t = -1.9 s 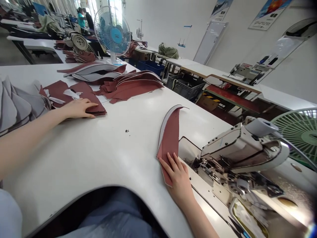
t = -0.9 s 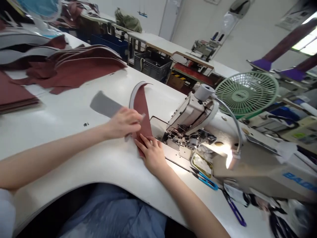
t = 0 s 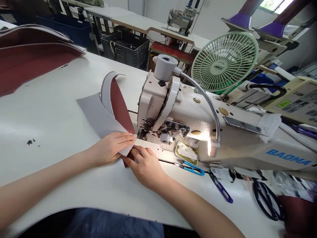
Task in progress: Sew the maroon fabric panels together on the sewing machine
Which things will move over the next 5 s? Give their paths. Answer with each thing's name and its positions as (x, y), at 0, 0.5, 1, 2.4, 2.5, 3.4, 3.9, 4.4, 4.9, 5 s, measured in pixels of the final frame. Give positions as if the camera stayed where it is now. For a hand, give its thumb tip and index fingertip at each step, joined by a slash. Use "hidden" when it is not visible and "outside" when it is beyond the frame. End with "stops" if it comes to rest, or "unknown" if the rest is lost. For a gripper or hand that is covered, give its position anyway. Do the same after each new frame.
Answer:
curved maroon panel with grey edge: (118, 106) (117, 105) (121, 103) (123, 95) (124, 95) (133, 91) (136, 86) stops
short grey-backed maroon strip: (101, 119) (102, 118) (109, 118) (113, 115) (114, 115) (119, 108) (118, 103) stops
left hand: (123, 148)/(136, 142) (126, 145)/(136, 143) (134, 145)/(143, 142) (137, 143)/(139, 145) (137, 142)/(139, 146) (141, 134)/(141, 140) (142, 130)/(142, 134) (140, 130)/(140, 135) (140, 129)/(139, 132) (139, 129)/(140, 132)
right hand: (129, 161)/(123, 157) (133, 158)/(127, 154) (142, 158)/(135, 153) (141, 157)/(138, 155) (141, 157)/(136, 153) (142, 148)/(139, 139) (141, 147)/(140, 136) (168, 141)/(167, 143) (181, 138)/(180, 135) (177, 141)/(176, 139)

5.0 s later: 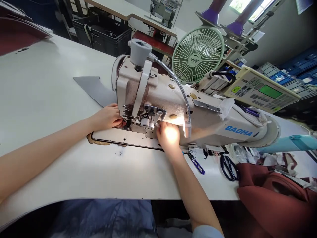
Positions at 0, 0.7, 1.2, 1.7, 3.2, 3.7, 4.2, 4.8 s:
curved maroon panel with grey edge: (115, 73) (80, 96) (91, 95) (93, 97) (92, 97) (93, 97) (92, 97) (107, 89)
short grey-backed maroon strip: (97, 91) (55, 124) (70, 120) (71, 119) (69, 116) (70, 116) (70, 116) (88, 106)
small white label: hidden (121, 139) (121, 131) (125, 138) (124, 137) (124, 137) (122, 134) (128, 125)
left hand: (123, 118)/(124, 122) (106, 145)/(114, 141) (113, 146)/(117, 144) (115, 147)/(123, 145) (108, 148)/(119, 142) (105, 149)/(119, 144) (105, 150)/(119, 139) (119, 135)/(128, 127)
right hand: (160, 128)/(159, 126) (123, 144)/(125, 145) (125, 140)/(120, 136) (130, 139)/(125, 138) (132, 142)/(125, 143) (134, 143)/(123, 144) (126, 145)/(117, 141) (132, 137)/(126, 129)

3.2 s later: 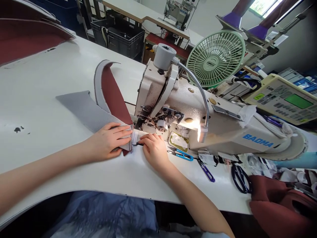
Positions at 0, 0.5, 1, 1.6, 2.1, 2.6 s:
curved maroon panel with grey edge: (111, 97) (111, 96) (111, 97) (124, 90) (125, 87) (126, 88)
short grey-backed maroon strip: (90, 114) (91, 113) (91, 114) (106, 105) (108, 103) (110, 106)
small white label: (136, 137) (136, 137) (134, 134) (140, 125) (140, 125) (140, 128)
left hand: (121, 146)/(132, 141) (118, 147)/(131, 143) (119, 148)/(131, 139) (131, 135)/(140, 127) (134, 139)/(139, 130) (133, 133)/(135, 137)
right hand: (143, 143)/(137, 143) (145, 143)/(135, 143) (138, 145)/(129, 140) (144, 138)/(138, 130) (144, 137)/(140, 128) (140, 140)/(136, 136)

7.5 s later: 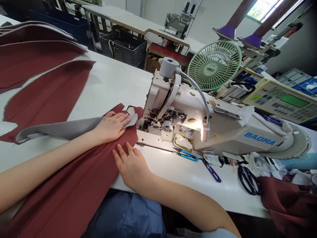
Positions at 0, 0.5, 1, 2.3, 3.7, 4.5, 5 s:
short grey-backed maroon strip: (77, 128) (78, 130) (81, 128) (90, 127) hidden (96, 116) (101, 112)
large maroon panel with black tab: (79, 182) (86, 173) (91, 173) (100, 170) (101, 166) (98, 164) (99, 159)
left hand: (125, 125)/(130, 117) (126, 138)/(139, 130) (121, 138)/(136, 131) (131, 137)/(144, 132) unknown
right hand: (120, 161)/(116, 147) (130, 154)/(126, 145) (130, 154)/(126, 144) (141, 155)/(135, 145) (143, 153)/(140, 151) (134, 147)/(136, 136) (134, 141)/(136, 130)

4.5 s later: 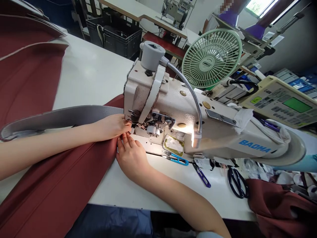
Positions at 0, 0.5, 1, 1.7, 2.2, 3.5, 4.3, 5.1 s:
short grey-backed maroon strip: (64, 116) (73, 110) (74, 110) (77, 110) (60, 132) (52, 137) (50, 136) (54, 135)
large maroon panel with black tab: (67, 175) (69, 168) (66, 167) (71, 162) (46, 187) (44, 192) stops
left hand: (126, 126)/(124, 132) (130, 118)/(130, 123) (129, 118)/(128, 124) (131, 121)/(131, 125) (111, 143)/(116, 149) (116, 143)/(125, 142) (108, 141)/(120, 135) (111, 143)/(121, 141)
right hand: (117, 151)/(120, 138) (117, 144)/(121, 131) (116, 145)/(120, 131) (180, 148)/(173, 144) unknown

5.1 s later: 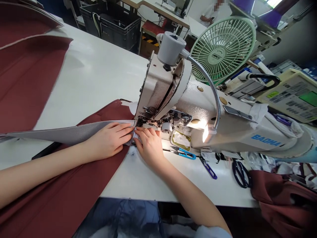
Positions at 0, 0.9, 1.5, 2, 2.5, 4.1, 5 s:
curved maroon panel with grey edge: (29, 81) (29, 81) (29, 81) (29, 81) (29, 81) outside (7, 194)
short grey-backed maroon strip: (67, 134) (66, 127) (75, 122) (77, 126) (85, 109) (95, 142) (108, 157)
large maroon panel with black tab: (64, 188) (67, 187) (76, 182) (73, 191) (62, 179) (53, 85) (79, 89)
small white label: (136, 132) (138, 125) (141, 125) (140, 128) hidden hidden hidden
left hand: (122, 141)/(131, 138) (127, 135)/(136, 128) (132, 137)/(139, 129) (130, 149)/(136, 139) (131, 137)/(140, 130) (6, 193)/(29, 194) unknown
right hand: (136, 138)/(135, 132) (139, 138)/(135, 132) (143, 137)/(140, 128) (140, 139)/(138, 137) (144, 135)/(141, 126) (116, 135)/(111, 122) (126, 123)/(115, 114)

